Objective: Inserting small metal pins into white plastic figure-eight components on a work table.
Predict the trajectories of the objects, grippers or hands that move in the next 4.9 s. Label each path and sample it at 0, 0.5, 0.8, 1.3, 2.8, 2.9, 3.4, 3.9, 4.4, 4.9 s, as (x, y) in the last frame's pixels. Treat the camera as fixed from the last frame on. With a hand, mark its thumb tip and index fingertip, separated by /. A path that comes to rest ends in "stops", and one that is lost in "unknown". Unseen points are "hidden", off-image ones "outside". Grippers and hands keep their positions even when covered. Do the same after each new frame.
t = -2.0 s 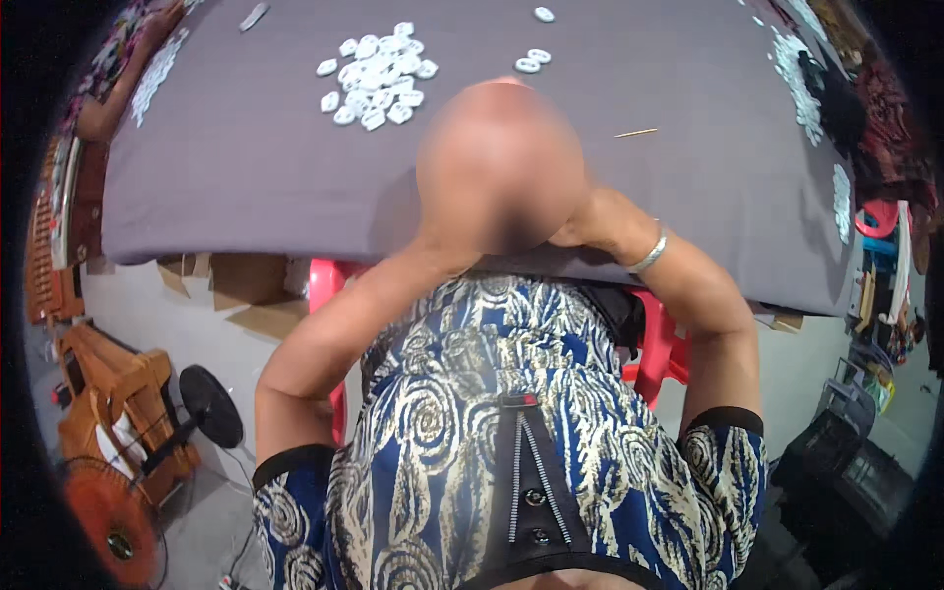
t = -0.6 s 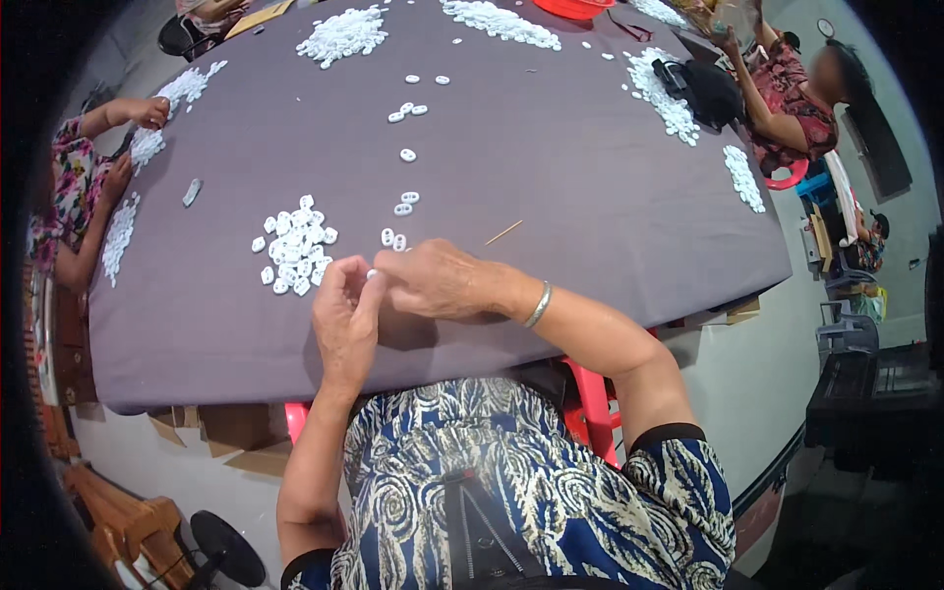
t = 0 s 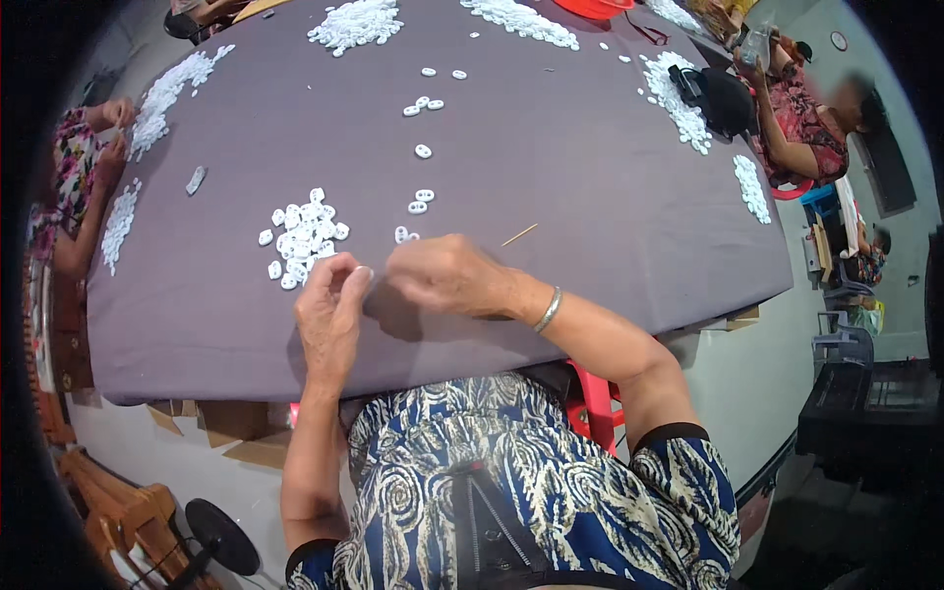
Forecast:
small metal pin: (549, 69) (549, 69) (547, 67) hidden (449, 142) stops
left hand: (362, 274)/(359, 268) (295, 236)/(292, 231) (384, 193)/(378, 179) (453, 159)/(451, 152) (450, 165)/(447, 145) (447, 165)/(445, 147) (441, 163)/(442, 146) (437, 158)/(448, 149) (457, 171)/(444, 141) (448, 169)/(438, 140)
right hand: (405, 277)/(400, 266) (572, 83)/(573, 82) (551, 77)/(556, 72) (470, 151)/(473, 147) (470, 150)/(471, 177) (469, 151)/(470, 175) (465, 162)/(464, 167) (469, 155)/(465, 167) (468, 152)/(464, 164) (462, 159)/(463, 164)

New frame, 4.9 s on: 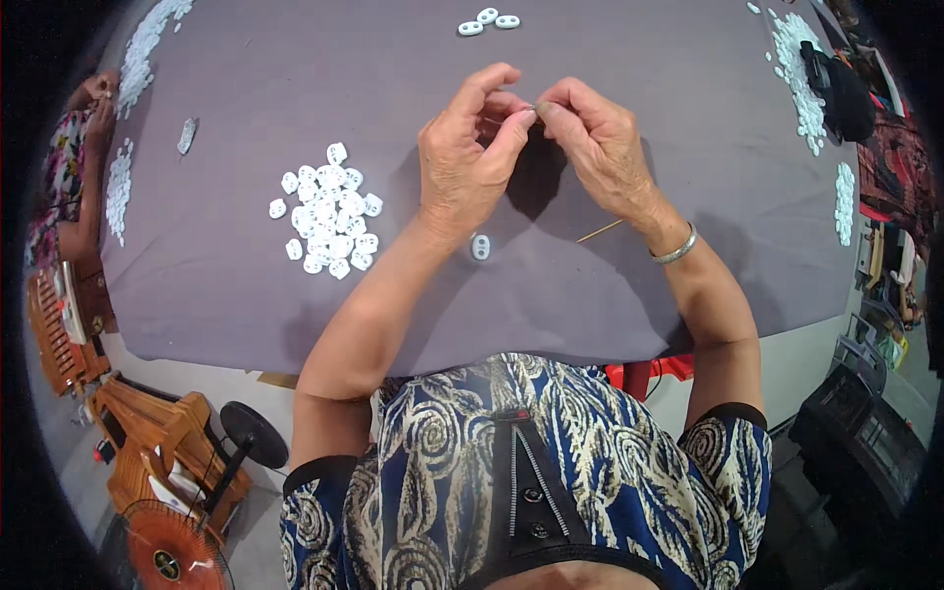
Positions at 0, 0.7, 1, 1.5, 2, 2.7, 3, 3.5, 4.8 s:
left hand: (527, 116)/(515, 74) (529, 110)/(534, 74) (526, 110)/(532, 71) (537, 113)/(539, 72) (533, 117)/(526, 72) (527, 113)/(516, 73) stops
right hand: (548, 106)/(547, 110) (551, 109)/(544, 117) (560, 96)/(550, 125) (554, 98)/(555, 126) (557, 95)/(555, 121) (555, 98)/(549, 120) (554, 94)/(549, 123) (562, 94)/(563, 130) (557, 106)/(551, 113)

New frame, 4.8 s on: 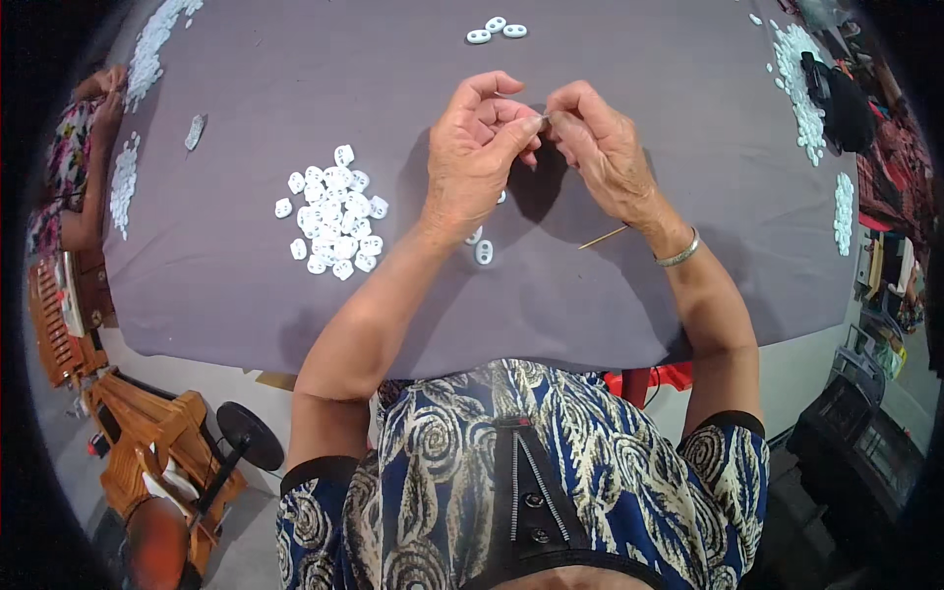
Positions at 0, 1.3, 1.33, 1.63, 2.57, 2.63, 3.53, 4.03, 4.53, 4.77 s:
right hand: (559, 112)/(554, 119) (523, 132)/(537, 130) (527, 131)/(541, 130) (548, 136)/(557, 139) (561, 116)/(573, 127) (559, 118)/(572, 127) (635, 70)/(644, 56) (852, 78)/(861, 76) (819, 106)/(829, 110) (777, 111)/(800, 119)

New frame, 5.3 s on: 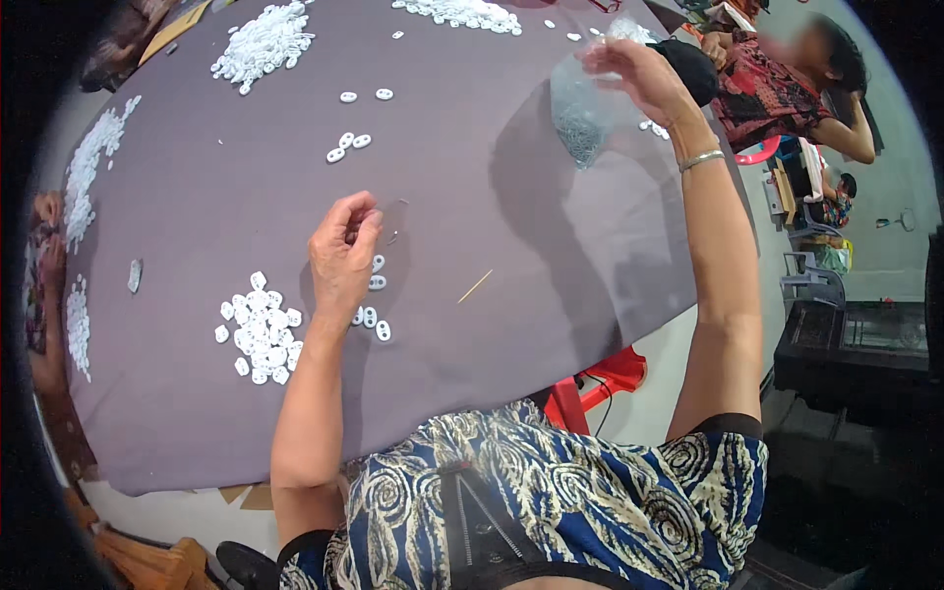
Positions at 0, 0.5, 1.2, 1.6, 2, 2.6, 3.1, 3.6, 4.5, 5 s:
clear plastic bag of metal pins: (593, 103) (599, 104) (598, 103) (590, 110) (573, 112) (575, 110) (588, 101) stops
handful of gray metal pins: hidden hidden hidden hidden hidden hidden hidden (615, 101) (511, 134) (441, 165)
right hand: (608, 39)/(588, 53) (613, 90)/(603, 91) (573, 78)/(574, 82) (553, 94)/(578, 84) (537, 91)/(572, 81) (545, 89)/(569, 86) (581, 75)/(581, 72) (604, 67)/(608, 82) (411, 163)/(427, 145) (561, 36)/outside

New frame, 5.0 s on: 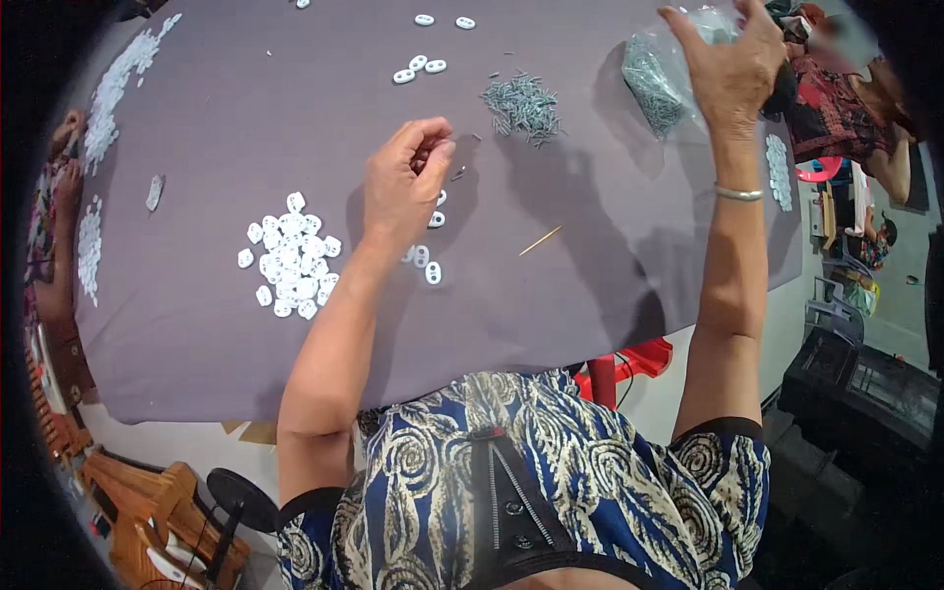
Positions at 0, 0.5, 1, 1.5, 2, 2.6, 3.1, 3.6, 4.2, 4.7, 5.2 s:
clear plastic bag of metal pins: (671, 71) (679, 80) (705, 35) (679, 29) outside outside outside stops
left hand: (451, 144)/(447, 133) (455, 152)/(452, 140) (456, 151)/(453, 136) (460, 148)/(457, 135) (460, 150)/(457, 139) (465, 149)/(462, 139) (458, 143)/(456, 134) (439, 117)/(441, 105) (385, 179)/(391, 164) (390, 236)/(390, 217) (385, 209)/(383, 192)
right hand: (681, 10)/outside (702, 58)/(706, 61) (725, 5)/(728, 7) outside outside outside (551, 60)/(552, 61) (521, 44)/(534, 41) (495, 155)/(491, 145) (482, 179)/(487, 174) (472, 158)/(468, 151)

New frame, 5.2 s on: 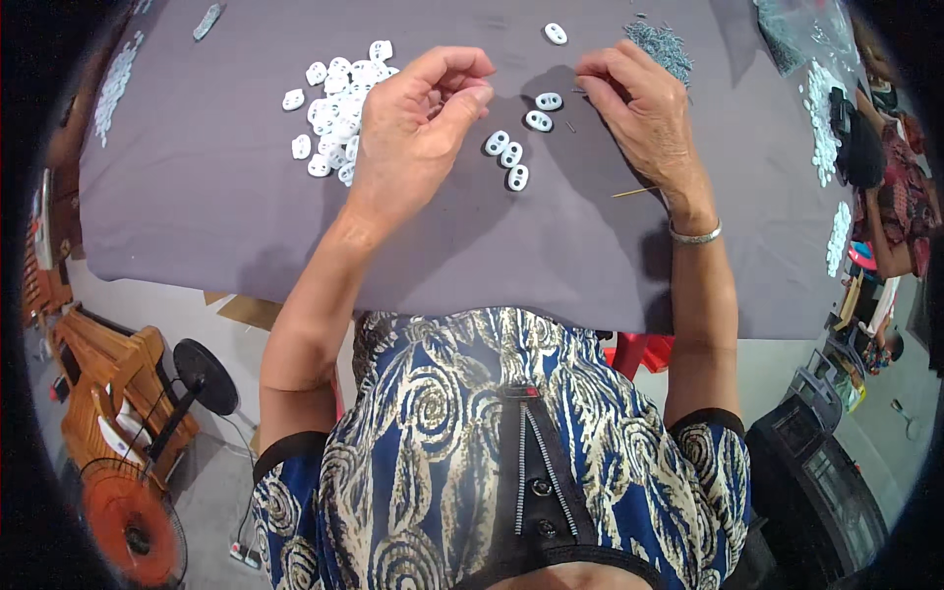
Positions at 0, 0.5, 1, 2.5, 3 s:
left hand: (485, 90)/(486, 73) (503, 75)/(507, 59) (519, 95)/(532, 74) (523, 96)/(531, 76) (522, 107)/(532, 88)
right hand: (590, 79)/(589, 70) (634, 2)/outside outside outside unknown

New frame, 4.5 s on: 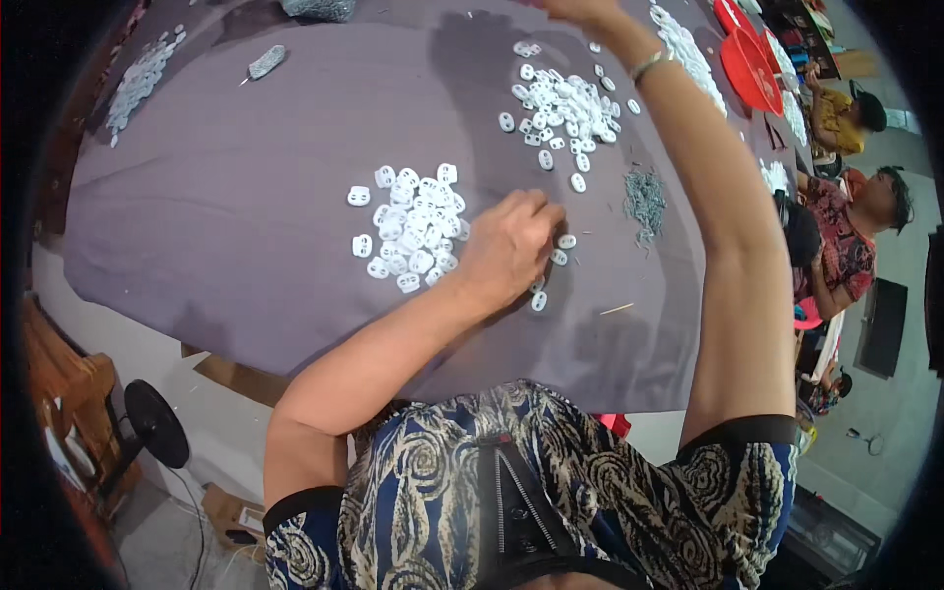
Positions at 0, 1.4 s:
right hand: outside (556, 101)/(571, 94)

